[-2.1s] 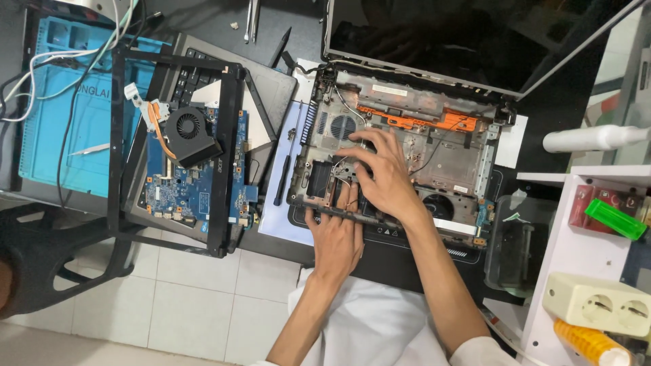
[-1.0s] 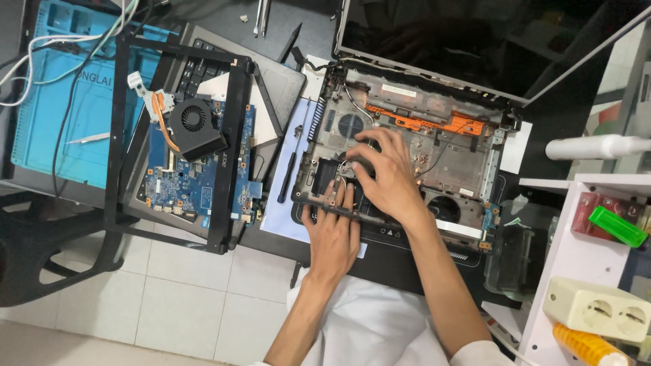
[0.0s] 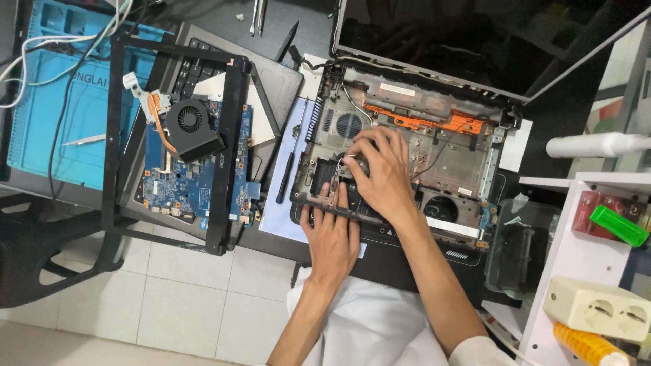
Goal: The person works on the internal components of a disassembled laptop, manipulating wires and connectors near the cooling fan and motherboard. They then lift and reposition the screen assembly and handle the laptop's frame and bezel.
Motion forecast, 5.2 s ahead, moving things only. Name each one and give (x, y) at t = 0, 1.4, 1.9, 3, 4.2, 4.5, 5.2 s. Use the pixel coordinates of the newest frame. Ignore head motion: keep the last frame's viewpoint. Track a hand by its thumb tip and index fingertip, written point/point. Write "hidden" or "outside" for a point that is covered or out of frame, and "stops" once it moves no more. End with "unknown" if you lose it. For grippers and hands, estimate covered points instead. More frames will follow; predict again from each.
thin white antenna wire: (340, 166) (352, 188) (360, 193) (363, 201) stops
left hand: (354, 217)/(341, 185) (369, 256)/(366, 227) (385, 258)/(384, 256) (371, 212)/(367, 200) (247, 178)/(220, 161) (232, 191)/(206, 184) (234, 191)/(211, 184)
right hand: (348, 160)/(355, 154) (366, 159)/(358, 152) (366, 175)/(350, 164) (444, 183)/(445, 172) (448, 189)/(447, 183) stops

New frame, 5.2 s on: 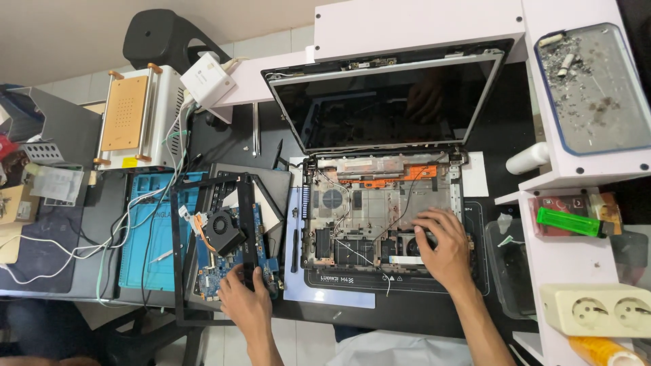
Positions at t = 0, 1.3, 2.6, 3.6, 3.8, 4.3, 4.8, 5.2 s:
black precision screwdriver: (295, 247) (295, 247) (341, 202) (369, 192) (392, 152) hidden hidden hidden
left hand: (258, 270)/(242, 268) (250, 265)/(231, 262) (330, 221)/(330, 213) (366, 195)/(367, 187) (390, 157)/(399, 143) (427, 137)/(437, 126) (459, 137)/(462, 128) (468, 133)/(464, 129)
right hand: (418, 228)/(416, 222) (418, 229)/(416, 223) (417, 229)/(416, 222) (466, 126)/(454, 128) (467, 127)/(456, 127) (470, 124)/(459, 123) (470, 127)/(460, 125) (475, 133)/(464, 126)

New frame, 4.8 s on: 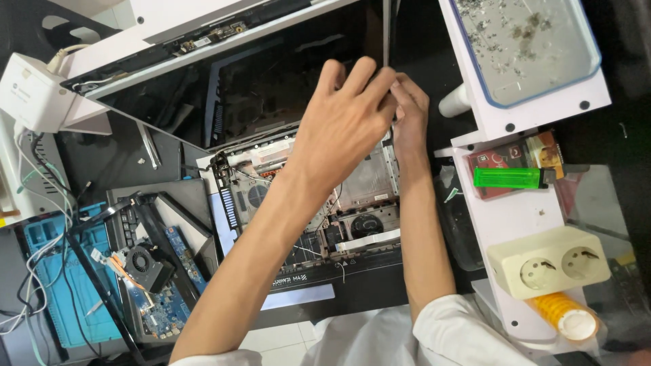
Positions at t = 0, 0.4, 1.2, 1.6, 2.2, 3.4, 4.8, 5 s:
left hand: (374, 116)/(374, 104) (387, 103)/(381, 97) (395, 97)/(389, 91) (388, 98)/(384, 94) (335, 110)/(326, 97) (238, 182)/(241, 183) (251, 182)/(251, 183) (248, 183)/(249, 184)
right hand: (395, 82)/(384, 82) (404, 84)/(390, 78) (403, 84)/(402, 66) (410, 83)/(405, 63) (400, 88)/(393, 72) (324, 147)/(319, 140) (391, 126)/(408, 76) (392, 128)/(390, 78)

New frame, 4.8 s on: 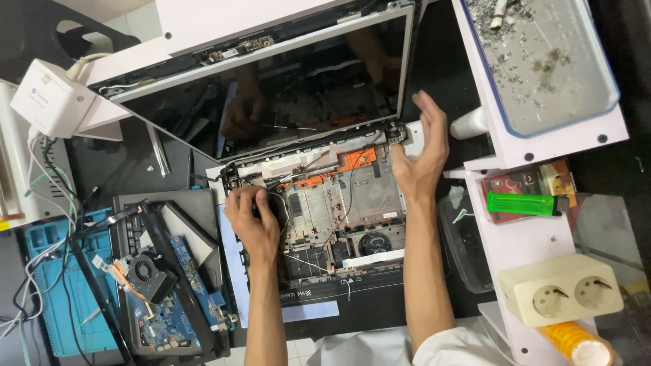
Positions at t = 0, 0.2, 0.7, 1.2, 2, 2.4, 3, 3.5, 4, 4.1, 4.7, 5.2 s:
left hand: (262, 190)/(262, 191) (259, 191)/(260, 192) (336, 140)/(343, 124) (375, 129)/(373, 123) (414, 124)/(406, 117) (409, 115)/(406, 103) (407, 114)/(402, 108) (405, 111)/(400, 105) (404, 107)/(401, 98) (401, 112)/(397, 104) (400, 109)/(397, 100) (401, 113)/(396, 107)
right hand: (404, 143)/(423, 96) (404, 144)/(404, 97) (434, 125)/(408, 98) (432, 124)/(407, 95) (424, 126)/(418, 110) (428, 124)/(413, 109) (423, 126)/(410, 107) (416, 130)/(405, 110) stops

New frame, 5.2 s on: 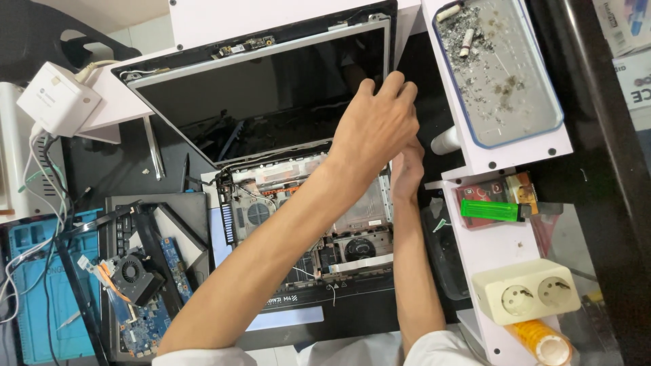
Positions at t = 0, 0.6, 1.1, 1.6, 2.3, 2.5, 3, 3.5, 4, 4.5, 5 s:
left hand: (393, 126)/(388, 120) (392, 123)/(390, 121) (389, 127)/(385, 121) (393, 119)/(392, 108) (387, 120)/(385, 111) (384, 122)/(384, 113) (372, 124)/(373, 115) (367, 129)/(369, 122) (364, 131)/(365, 124) (349, 118)/(353, 107) (253, 181)/(249, 181)
right hand: (404, 146)/(396, 122) (404, 145)/(394, 123) (402, 144)/(391, 123) (399, 144)/(392, 122) (401, 146)/(391, 121) (402, 142)/(391, 114) (403, 142)/(391, 110) (393, 130)/(391, 109) (388, 136)/(391, 108) (390, 141)/(390, 111) (340, 170)/(343, 148)

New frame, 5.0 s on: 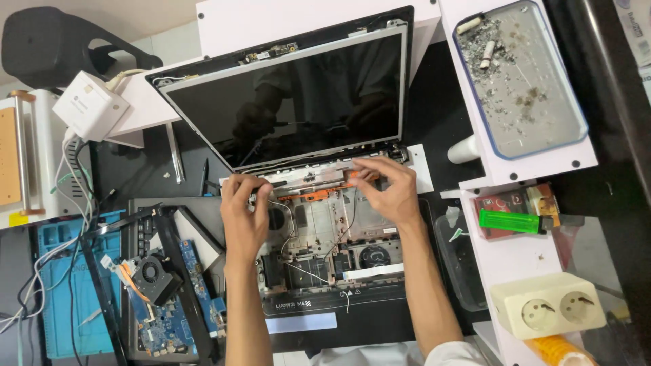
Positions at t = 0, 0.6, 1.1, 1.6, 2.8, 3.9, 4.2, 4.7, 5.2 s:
black precision screwdriver: (293, 182) (299, 191) (294, 190) (237, 201) (230, 242) (282, 255) (280, 245) (273, 240) (281, 251)
left hand: (269, 186)/(265, 186) (278, 195)/(275, 195) (273, 203)/(271, 206) (225, 220)/(230, 224) (229, 262)/(227, 268) (292, 276)/(293, 262) (280, 254)/(275, 242) (278, 233)/(276, 223) (287, 278)/(289, 263)
right hand: (353, 177)/(356, 156) (359, 178)/(360, 172) (413, 161)/(417, 151) (411, 168)/(416, 158) (410, 159)/(418, 147) (341, 250)/(332, 241) (336, 250)/(337, 245) (338, 235)/(337, 226) (321, 258)/(321, 253)

